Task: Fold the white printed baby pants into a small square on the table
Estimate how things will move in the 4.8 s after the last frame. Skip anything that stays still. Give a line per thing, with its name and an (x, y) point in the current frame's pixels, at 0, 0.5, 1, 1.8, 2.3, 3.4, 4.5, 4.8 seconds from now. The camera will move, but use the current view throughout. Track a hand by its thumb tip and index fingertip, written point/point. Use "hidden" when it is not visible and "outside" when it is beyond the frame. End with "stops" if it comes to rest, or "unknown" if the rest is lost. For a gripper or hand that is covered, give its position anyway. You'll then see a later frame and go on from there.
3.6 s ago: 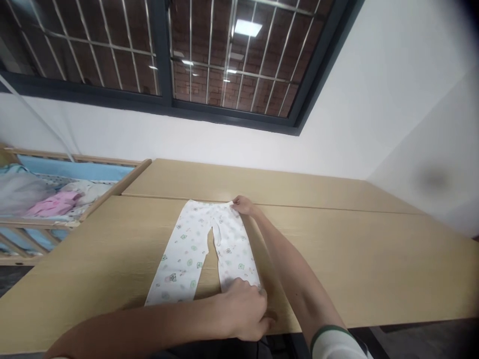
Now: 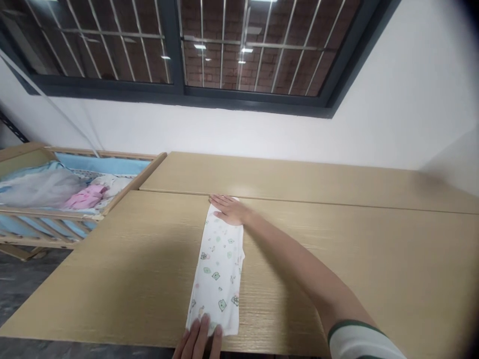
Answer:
white printed baby pants: (219, 265) (219, 265) (225, 272) (232, 239) (227, 231) (229, 230) (227, 216) (227, 216)
right hand: (213, 212)/(208, 200) (224, 321)/(218, 295) (244, 328)/(236, 323) (237, 214)/(237, 203) (210, 256)/(198, 240) (240, 262)/(234, 237) (230, 222)/(227, 205) (231, 224)/(232, 207)

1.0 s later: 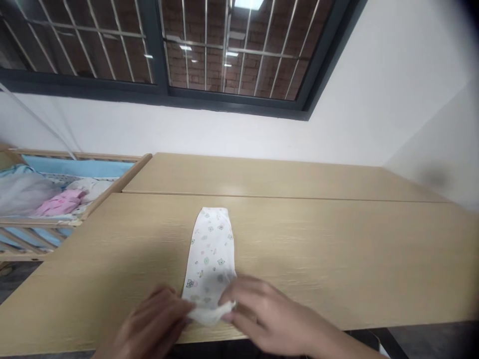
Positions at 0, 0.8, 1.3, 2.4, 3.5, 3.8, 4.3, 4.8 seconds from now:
white printed baby pants: (210, 265) (219, 236) (213, 227) (215, 226) (214, 214) (214, 214) (216, 216) (218, 214)
left hand: (180, 308)/(193, 294) (214, 229)/(209, 217) (219, 278)/(208, 259) (201, 238)/(203, 242) (216, 218)/(211, 201) (213, 223)/(207, 205) (213, 228)/(210, 210) (206, 217)/(209, 214)
right hand: (226, 314)/(220, 310) (223, 211)/(223, 201) (196, 253)/(185, 239) (226, 256)/(221, 234) (217, 220)/(213, 203) (218, 221)/(219, 205) (221, 229)/(221, 208) (225, 217)/(223, 208)

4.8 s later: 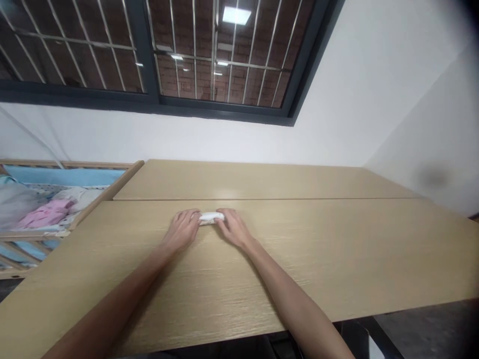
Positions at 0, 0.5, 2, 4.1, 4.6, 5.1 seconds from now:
white printed baby pants: (210, 217) (202, 227) (202, 230) outside outside (177, 287)
right hand: (217, 220)/(215, 211) (205, 209)/(213, 199) (212, 213)/(211, 204) outside/(83, 345) (121, 344)/(103, 344) (217, 228)/(215, 226)

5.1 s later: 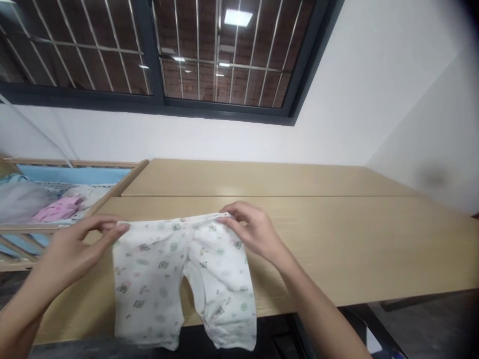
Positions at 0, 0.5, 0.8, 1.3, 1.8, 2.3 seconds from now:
white printed baby pants: (186, 269) (206, 263) (205, 251) (209, 250) (206, 244) (206, 245)
left hand: (121, 224)/(118, 223) (180, 208)/(179, 212) (185, 199)/(185, 200) (225, 222)/(220, 222) (277, 291)/(257, 292) (252, 286)/(250, 301)
right hand: (221, 217)/(219, 216) (231, 204)/(230, 206) (230, 198)/(228, 198) (229, 198)/(230, 199) (226, 199)/(230, 198) (226, 198)/(230, 194)

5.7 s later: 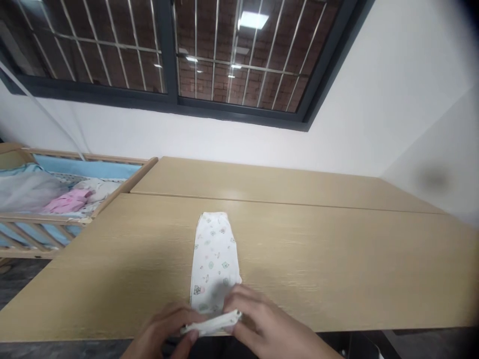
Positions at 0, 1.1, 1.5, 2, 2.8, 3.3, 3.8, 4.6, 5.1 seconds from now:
white printed baby pants: (215, 271) (218, 237) (218, 237) (218, 237) (215, 226) (216, 220) (215, 220) (217, 218) (218, 223)
left hand: (194, 330)/(207, 325) (216, 282)/(209, 262) (215, 280)/(208, 259) (193, 273)/(206, 260) (206, 238)/(206, 230) (202, 217)/(200, 208) (218, 230)/(215, 211) (208, 225)/(210, 215) (210, 230)/(209, 216)
right hand: (229, 323)/(221, 327) (202, 259)/(190, 238) (200, 243)/(191, 231) (211, 223)/(204, 213) (229, 226)/(226, 228) (229, 216)/(233, 209) (219, 223)/(217, 210) (228, 224)/(222, 213) (221, 208)/(227, 199)

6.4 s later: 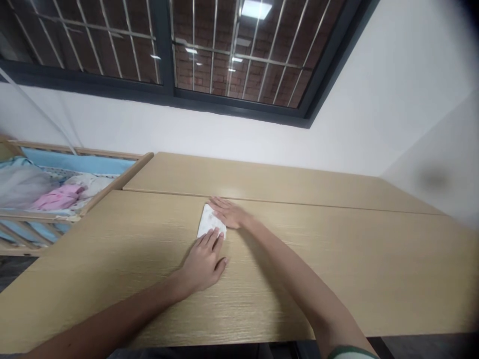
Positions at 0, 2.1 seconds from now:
white printed baby pants: (212, 223) outside
right hand: (212, 212)/(207, 203) outside

